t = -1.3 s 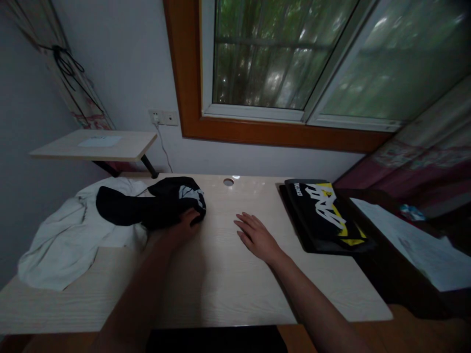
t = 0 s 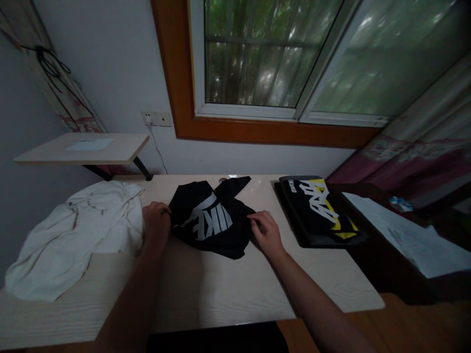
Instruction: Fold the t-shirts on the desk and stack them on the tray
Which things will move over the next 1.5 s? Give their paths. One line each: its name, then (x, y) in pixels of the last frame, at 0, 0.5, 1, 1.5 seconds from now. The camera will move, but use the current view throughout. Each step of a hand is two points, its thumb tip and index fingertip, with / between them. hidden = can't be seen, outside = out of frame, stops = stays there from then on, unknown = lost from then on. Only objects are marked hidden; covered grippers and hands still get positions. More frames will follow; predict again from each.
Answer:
left hand: (165, 214)/(171, 214) (200, 221)/(203, 213) (201, 223)/(204, 217) (195, 219)/(196, 218)
right hand: (253, 222)/(247, 218) (247, 223)/(243, 209) (284, 213)/(287, 206) (291, 218)/(292, 213)

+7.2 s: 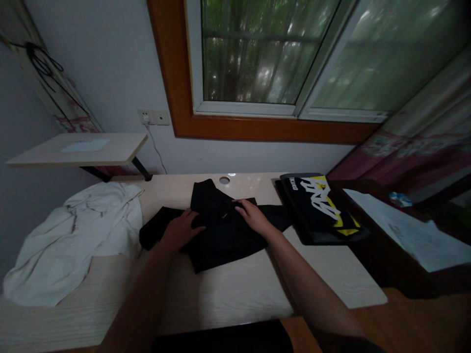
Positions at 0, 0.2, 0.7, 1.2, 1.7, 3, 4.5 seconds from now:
black Nike t-shirt: (219, 227) (214, 234) (203, 272) (218, 260) (208, 266) (210, 218) (217, 212)
left hand: (203, 227)/(199, 215) (197, 227)/(198, 225) (174, 215)/(178, 214) (185, 245)/(190, 216) (162, 237)/(163, 211) (175, 253)/(192, 248) (189, 240)/(197, 228)
right hand: (237, 208)/(233, 202) (231, 213)/(227, 209) (231, 232)/(230, 233) (265, 202)/(261, 198) (271, 245)/(260, 225) (247, 251)/(241, 247) (252, 223)/(250, 228)

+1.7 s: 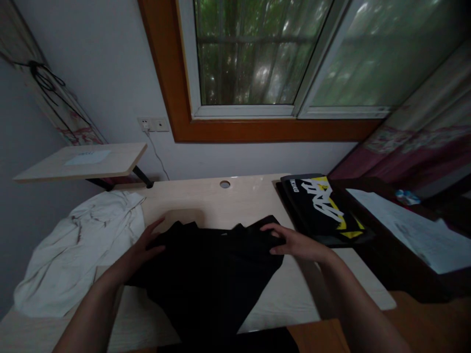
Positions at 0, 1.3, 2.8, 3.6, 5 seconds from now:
black Nike t-shirt: (210, 275) (211, 225) (218, 218) stops
left hand: (163, 246)/(164, 220) (177, 261)/(193, 255) (191, 247)/(198, 235) (167, 226)/(173, 220) (177, 253)/(182, 245)
right hand: (272, 251)/(261, 230) (248, 257)/(242, 254) (252, 229)/(251, 234) (246, 220)/(243, 218) (259, 217)/(259, 215)

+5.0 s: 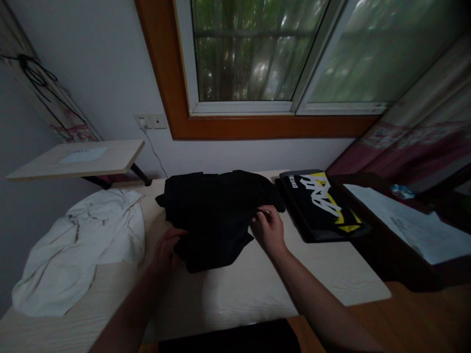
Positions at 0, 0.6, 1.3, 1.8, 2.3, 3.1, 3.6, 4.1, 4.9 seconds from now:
black Nike t-shirt: (215, 214) (217, 216) (217, 213) (217, 225) (218, 217) (219, 214) (221, 207) stops
left hand: (178, 250)/(182, 241) (201, 264)/(210, 247) (172, 233)/(177, 231) (166, 231)/(171, 223) (174, 228)/(175, 227) (179, 234)/(187, 216) (192, 231)/(190, 212) (199, 234)/(200, 218) (213, 239)/(213, 226)
right hand: (259, 212)/(258, 211) (241, 226)/(235, 216) (280, 211)/(283, 202) (246, 225)/(243, 224) (249, 222)/(240, 219) (224, 266)/(217, 254) (244, 220)/(241, 218) (248, 220)/(247, 210) (237, 230)/(236, 228)

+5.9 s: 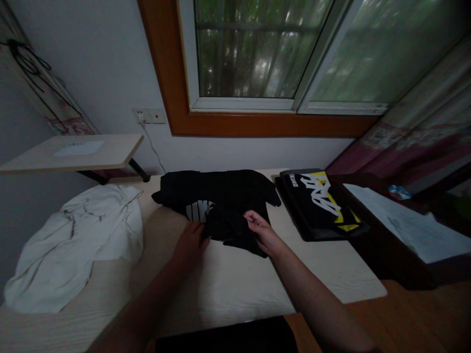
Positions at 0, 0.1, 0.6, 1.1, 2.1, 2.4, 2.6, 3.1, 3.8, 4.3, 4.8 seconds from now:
black Nike t-shirt: (223, 206) (223, 206) (215, 218) (212, 226) (211, 248) (214, 259) (214, 263) (219, 277) (219, 272) (219, 267) (219, 265)
left hand: (208, 235)/(208, 231) (200, 229)/(202, 224) (174, 230)/(179, 223) (193, 237)/(199, 232) (185, 234)/(190, 231) (186, 241)/(179, 251) (188, 244)/(187, 249) (187, 246)/(189, 247) (198, 208)/(193, 198) (190, 204)/(186, 193) (188, 205)/(189, 197)
right hand: (247, 223)/(246, 220) (247, 222)/(246, 220) (244, 221)/(239, 221) (240, 224)/(235, 223) (255, 255)/(252, 241) (253, 241)/(261, 249) (250, 236)/(247, 235) (249, 254)/(253, 261) (214, 207)/(215, 195) (243, 199)/(243, 190) (243, 198)/(242, 189)

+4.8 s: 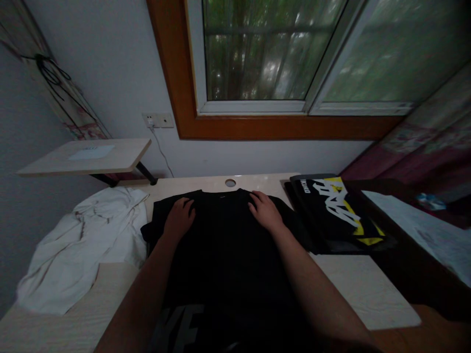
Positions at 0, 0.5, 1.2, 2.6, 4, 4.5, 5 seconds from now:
black Nike t-shirt: (224, 275) (225, 276) (222, 280) (216, 274) stops
left hand: (193, 209)/(195, 201) (193, 211)/(193, 202) (191, 213)/(193, 204) (181, 209)/(183, 201) (249, 247)/(256, 233) (258, 226)/(262, 221) (240, 202)/(239, 192)
right hand: (251, 204)/(249, 194) (250, 205)/(249, 195) (250, 207)/(249, 198) (271, 218)/(275, 214) (289, 204)/(290, 187) (272, 209)/(271, 192) (274, 238)/(266, 224)

